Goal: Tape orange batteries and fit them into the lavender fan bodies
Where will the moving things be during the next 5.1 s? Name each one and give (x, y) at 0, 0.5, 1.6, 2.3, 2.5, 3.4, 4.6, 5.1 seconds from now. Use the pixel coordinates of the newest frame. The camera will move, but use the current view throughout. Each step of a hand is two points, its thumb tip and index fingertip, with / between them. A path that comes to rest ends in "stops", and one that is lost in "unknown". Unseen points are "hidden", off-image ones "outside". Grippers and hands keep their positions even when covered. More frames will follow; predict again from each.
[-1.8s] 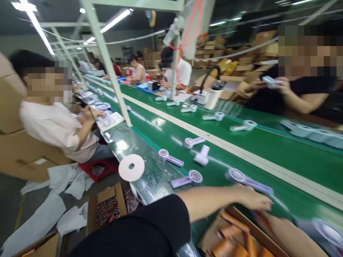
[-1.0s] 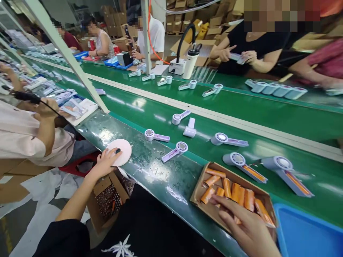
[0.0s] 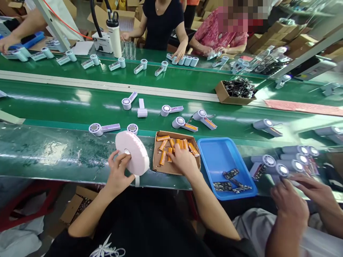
white tape roll: (132, 153) (136, 152) (84, 165) (84, 165) (84, 165) (84, 165) hidden (138, 153)
lavender fan body: (170, 110) (170, 110) (170, 110) (175, 119) (175, 120) (182, 120) (194, 117) (194, 117)
orange battery: (170, 154) (161, 160) (214, 153) (218, 166) (196, 126) (184, 124) (199, 122) (199, 122)
left hand: (130, 168)/(131, 157) (128, 168)/(136, 156) (124, 161)/(123, 150) (170, 122)/(174, 121) (174, 121)/(173, 121) (182, 119)/(183, 113) unknown
right hand: (169, 152)/(174, 151) (162, 165)/(161, 160) (215, 152)/(223, 144) (225, 159)/(231, 151) (202, 124)/(204, 116) (188, 124)/(185, 120) (142, 185)/(144, 183) (178, 143)/(181, 132)

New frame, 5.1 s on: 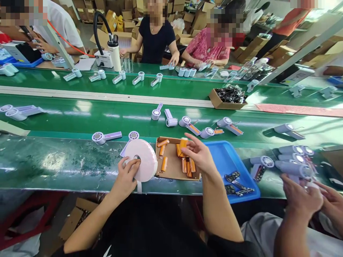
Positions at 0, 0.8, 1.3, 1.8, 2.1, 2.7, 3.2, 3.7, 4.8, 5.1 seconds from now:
white tape roll: (139, 160) (134, 155) (109, 162) (77, 171) (77, 171) (77, 171) (77, 171) (77, 171) (124, 157) (135, 154)
lavender fan body: (170, 119) (170, 119) (170, 119) (170, 119) (170, 119) (169, 126) (175, 127) (183, 126) (195, 132) (195, 132)
orange battery: (184, 146) (165, 162) (210, 137) (200, 156) (200, 153) (198, 153) (183, 127) hidden (202, 136) (202, 136)
left hand: (128, 175)/(141, 163) (133, 169)/(139, 157) unknown
right hand: (177, 148)/(180, 137) (158, 164)/(159, 155) (203, 144)/(197, 138) (194, 157)/(197, 151) (185, 155)/(189, 149) (183, 156)/(184, 148) (182, 130)/(179, 125) (182, 131)/(182, 132) (160, 173)/(156, 173) (164, 166)/(162, 163)

